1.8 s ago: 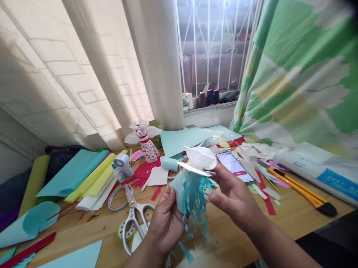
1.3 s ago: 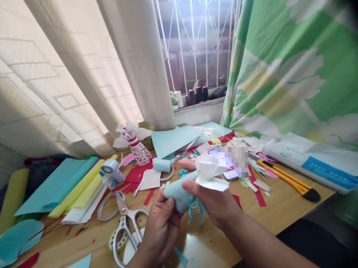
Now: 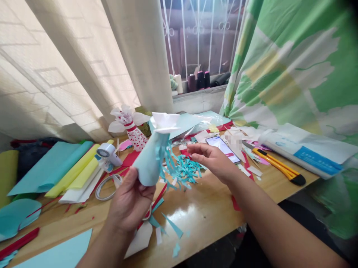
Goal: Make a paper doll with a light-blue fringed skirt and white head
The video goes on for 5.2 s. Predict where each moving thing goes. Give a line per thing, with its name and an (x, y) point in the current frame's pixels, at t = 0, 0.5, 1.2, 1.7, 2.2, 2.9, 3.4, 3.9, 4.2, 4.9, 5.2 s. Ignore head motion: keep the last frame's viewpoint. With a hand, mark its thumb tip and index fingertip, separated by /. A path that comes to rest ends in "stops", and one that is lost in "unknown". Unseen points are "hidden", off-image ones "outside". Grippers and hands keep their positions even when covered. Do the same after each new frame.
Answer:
light-blue paper cone doll with white top: (154, 153) (144, 156) (139, 151) (141, 153) (141, 150) (150, 156) (156, 160) (159, 162) (160, 162) (158, 164) (152, 159)
curled light-blue paper strip: hidden hidden (178, 155) (193, 190) (185, 186) (163, 160) (165, 164) (168, 166) (168, 168) (166, 171) (163, 178)
left hand: (137, 166)/(138, 166) (133, 173)/(131, 173) (140, 175)/(136, 176) (138, 173)/(139, 172) (141, 172)/(139, 174) (147, 177)/(150, 177) (154, 184)/(156, 181) (157, 185)/(156, 184) (158, 186)/(159, 181) (156, 185)/(158, 183) (152, 181)/(152, 178)
right hand: (191, 155)/(186, 148) (187, 172)/(190, 170) (185, 160)/(186, 163) (197, 181)/(195, 183) (190, 188)/(189, 194) (161, 159)/(168, 153) (165, 152)/(174, 150) (166, 151)/(171, 145) (166, 150)/(171, 145) (161, 158)/(177, 158) (157, 168)/(172, 164)

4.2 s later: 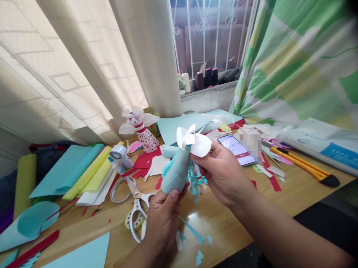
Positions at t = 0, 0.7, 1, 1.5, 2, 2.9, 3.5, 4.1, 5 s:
light-blue paper cone doll with white top: (180, 164) (177, 166) (170, 161) (161, 155) (164, 154) stops
curled light-blue paper strip: (191, 170) (188, 173) (184, 181) hidden hidden hidden hidden hidden hidden
curled light-blue paper strip: hidden hidden hidden hidden hidden (206, 183) (208, 190) stops
curled light-blue paper strip: hidden hidden hidden hidden hidden hidden hidden (208, 169) (229, 198)
left hand: (178, 189)/(178, 184) (176, 188)/(177, 185) (171, 183)/(170, 180) (165, 180)/(164, 178) (166, 179)/(167, 177) stops
right hand: (189, 151)/(191, 145) (183, 159)/(198, 159) (178, 170)/(192, 165) (219, 182)/(218, 186) (210, 183)/(212, 186) (209, 181)/(210, 186) (213, 179)/(214, 180) (213, 175)/(216, 175) (215, 178)/(210, 177)

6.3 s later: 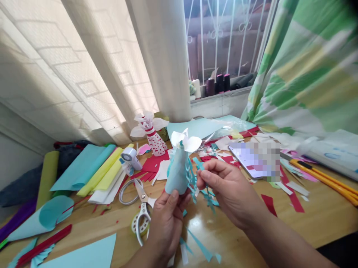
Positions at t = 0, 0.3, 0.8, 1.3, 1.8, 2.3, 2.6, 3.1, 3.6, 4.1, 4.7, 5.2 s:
light-blue paper cone doll with white top: (178, 167) (181, 168) (182, 169) (183, 170) (181, 169) (183, 169) (185, 171) (188, 173) (189, 173) stops
curled light-blue paper strip: (199, 167) (193, 176) (194, 177) (197, 177) (202, 166) (199, 162) (201, 162) (200, 167) (198, 168) (198, 170) stops
left hand: (178, 189)/(181, 187) (181, 192)/(184, 191) (182, 193)/(182, 188) (184, 194)/(184, 185) (181, 191)/(183, 189) (183, 191)/(185, 190) (184, 193)/(186, 192) (187, 196)/(189, 197) (187, 197)/(190, 200) (187, 197)/(190, 198) (187, 197)/(189, 199) (188, 199)/(191, 201)
right hand: (200, 170)/(202, 174) (193, 169)/(191, 174) (193, 166)/(189, 173) (194, 166)/(191, 173) (200, 165)/(197, 170) (204, 164)/(198, 163) (207, 164)/(202, 161) (206, 167)/(202, 164) (203, 168)/(199, 169) (203, 169)/(199, 170) (204, 169)/(201, 169) (204, 166)/(204, 168)

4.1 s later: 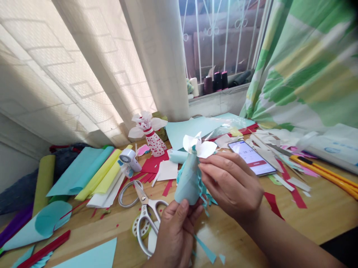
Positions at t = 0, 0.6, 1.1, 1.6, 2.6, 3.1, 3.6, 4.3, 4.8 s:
light-blue paper cone doll with white top: (190, 173) (191, 173) (191, 174) (191, 174) (188, 174) (184, 172) (182, 169) (189, 177) (214, 174)
curled light-blue paper strip: (199, 170) (201, 170) (201, 171) (201, 171) (196, 174) (191, 175) hidden hidden hidden
left hand: (188, 198)/(191, 199) (188, 199)/(191, 200) (190, 201)/(192, 202) (190, 201)/(193, 204) (187, 198)/(191, 198) (186, 198)/(189, 200) (179, 196)/(185, 193) (183, 203)/(190, 192) (171, 182)/(179, 185)
right hand: (204, 169)/(200, 170) (205, 168)/(203, 169) (205, 166)/(205, 168) (204, 167)/(202, 169) (201, 168)/(193, 165) (197, 173)/(191, 174) (204, 166)/(198, 154) (212, 163)/(204, 156) (223, 157)/(216, 148)

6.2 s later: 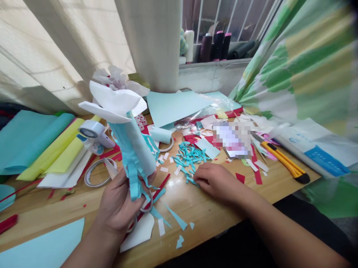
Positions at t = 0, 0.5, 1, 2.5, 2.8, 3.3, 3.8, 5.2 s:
light-blue paper cone doll with white top: (129, 139) (129, 139) (133, 142) (137, 139) (138, 140) (138, 140) (139, 147) (129, 147)
curled light-blue paper strip: (191, 180) (174, 193) stops
curled light-blue paper strip: hidden hidden hidden (192, 181) (192, 181) (194, 183) (138, 142) (123, 137)
left hand: (132, 167)/(138, 157) (131, 165)/(131, 161) (131, 167)/(130, 160) (131, 167)/(136, 159) (133, 167)/(138, 160) (133, 167)/(141, 153) (135, 163)/(134, 162) (130, 163)/(128, 156)
right hand: (199, 179)/(197, 185) (192, 156)/(188, 159) (189, 154)/(187, 158) (199, 167)/(194, 164) (213, 181)/(208, 186) (203, 186)/(202, 191) (152, 151)/(158, 155) (130, 131)/(137, 137)

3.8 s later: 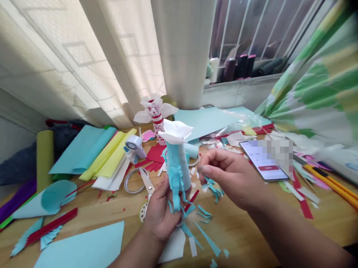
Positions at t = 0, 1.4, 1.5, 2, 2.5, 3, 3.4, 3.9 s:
curled light-blue paper strip: (195, 162) (184, 157) (184, 157) (185, 157) (184, 156) (187, 157) (186, 157) (184, 161)
left hand: (172, 176)/(175, 175) (171, 176)/(171, 169) (172, 176)/(172, 172) (172, 177)/(172, 167) (171, 177)/(169, 170) (172, 178)/(171, 169) (173, 178)/(171, 169) (172, 176)/(169, 166)
right hand: (200, 169)/(204, 173) (183, 152)/(189, 156) (184, 152)/(189, 156) (185, 151)/(192, 156) (185, 151)/(192, 157) (186, 150)/(193, 155) (185, 149)/(201, 153) (183, 159)/(195, 153)

